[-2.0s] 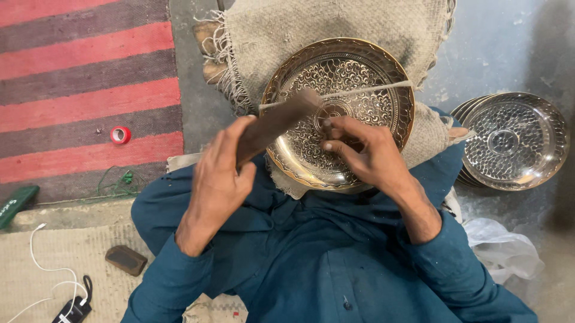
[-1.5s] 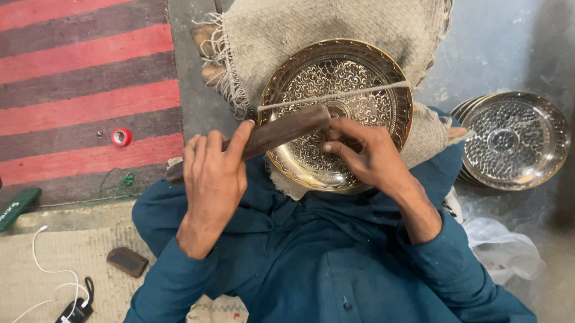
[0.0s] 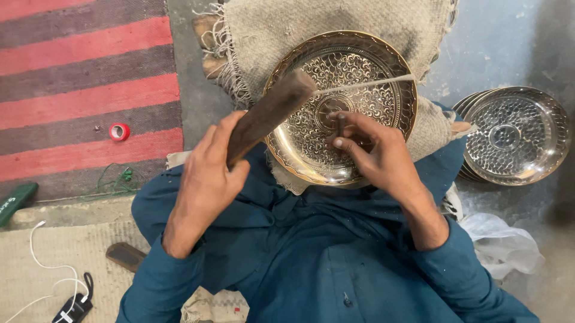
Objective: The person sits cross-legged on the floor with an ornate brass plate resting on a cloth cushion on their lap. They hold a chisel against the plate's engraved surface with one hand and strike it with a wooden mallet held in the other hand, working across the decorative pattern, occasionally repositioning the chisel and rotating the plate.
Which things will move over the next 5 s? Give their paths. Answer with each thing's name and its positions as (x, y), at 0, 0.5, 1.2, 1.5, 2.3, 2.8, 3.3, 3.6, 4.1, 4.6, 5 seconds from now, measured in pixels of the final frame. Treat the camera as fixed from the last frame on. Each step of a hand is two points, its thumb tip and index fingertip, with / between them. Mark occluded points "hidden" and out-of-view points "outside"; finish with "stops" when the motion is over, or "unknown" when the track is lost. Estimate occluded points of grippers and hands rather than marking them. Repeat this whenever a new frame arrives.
wooden mallet stick: (256, 124) (266, 125) (270, 114) (260, 128) (259, 124) (258, 117) (254, 126) (253, 130) (273, 132) (291, 102) (288, 111)
small metal chisel: (341, 126) (342, 128) (339, 130) (339, 132) (338, 130) (343, 126) (343, 132) (348, 126) (355, 134) stops
left hand: (241, 160)/(241, 112) (249, 154)/(257, 102) (248, 147)/(262, 97) (247, 145)/(263, 101) (244, 138)/(259, 97) (243, 145)/(253, 97) (241, 140)/(265, 95) (238, 146)/(255, 102) (256, 157)/(266, 113) (264, 140)/(282, 79) (252, 129)/(286, 92)
right hand: (337, 143)/(335, 117) (336, 144)/(340, 120) (335, 144)/(338, 123) (334, 145)/(338, 123) (334, 146)/(337, 122) (338, 144)/(340, 120) (339, 147)/(339, 129) (341, 143)/(339, 121) (346, 148)/(352, 128) stops

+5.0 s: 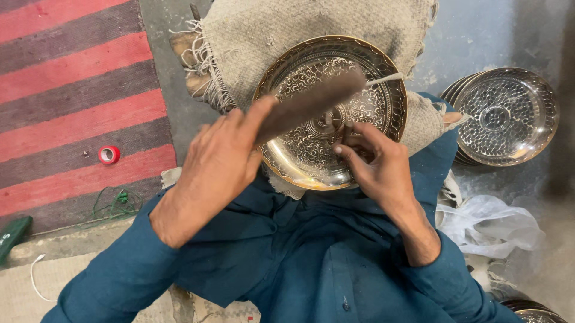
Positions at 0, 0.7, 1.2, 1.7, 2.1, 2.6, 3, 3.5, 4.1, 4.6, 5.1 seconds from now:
wooden mallet stick: (279, 118) (267, 126) (261, 132) (254, 131) (273, 124) (284, 100) (290, 134) (391, 230) (321, 188) (270, 160) (259, 145)
small metal chisel: (346, 134) (342, 135) (343, 133) (342, 134) (346, 134) (345, 135) (367, 123) (495, 95) (393, 115) (329, 129) (328, 129)
left hand: (244, 141)/(274, 100) (248, 145)/(266, 102) (241, 141)/(262, 104) (236, 138)/(257, 105) (252, 148)/(266, 101) (249, 128)/(277, 90) (272, 180)/(268, 139) (351, 243)/(363, 196) (320, 220)/(312, 180) (263, 195)/(255, 158) (242, 172)/(249, 122)
right hand: (339, 151)/(344, 127) (336, 150)/(343, 126) (336, 150)/(341, 127) (336, 149)/(341, 127) (339, 149)/(343, 130) (337, 150)/(344, 129) (364, 131)/(369, 114) (486, 92)/(506, 81) (343, 148)/(338, 123) (329, 147)/(326, 125) (327, 148)/(325, 125)

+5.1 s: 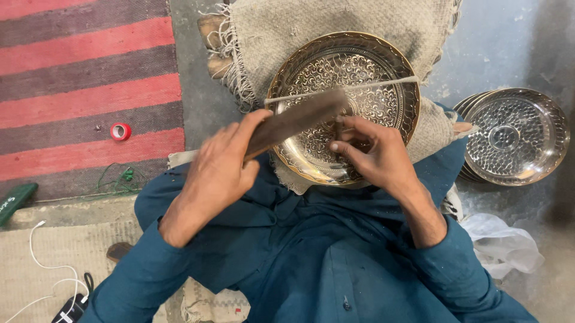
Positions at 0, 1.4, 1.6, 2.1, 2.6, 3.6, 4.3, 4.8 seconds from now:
wooden mallet stick: (270, 133) (260, 138) (260, 136) (266, 122) (246, 145) (289, 242) stops
small metal chisel: (338, 128) (337, 136) (337, 135) (339, 127) (337, 125) (421, 73) (483, 98) (422, 114)
left hand: (248, 160)/(262, 111) (246, 155)/(259, 109) (244, 155)/(259, 111) (247, 155)/(250, 110) (233, 163)/(244, 121) (302, 165)/(290, 159) (380, 242)/(377, 205) (348, 192)/(340, 158)
right hand: (334, 147)/(335, 124) (334, 150)/(332, 128) (335, 149)/(334, 127) (335, 146)/(333, 124) (335, 137)/(331, 121) (416, 81)/(413, 71) (480, 106)/(479, 97) (418, 125)/(417, 102)

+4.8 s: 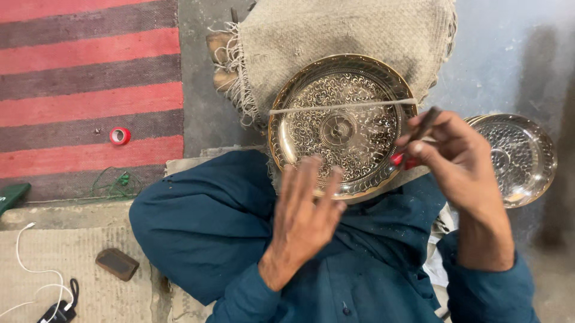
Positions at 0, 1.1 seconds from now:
small metal chisel: (417, 135) (357, 138)
left hand: (343, 207)/(336, 173) (240, 180)/(210, 153)
right hand: (413, 145)/(412, 123) (358, 153)/(355, 137)

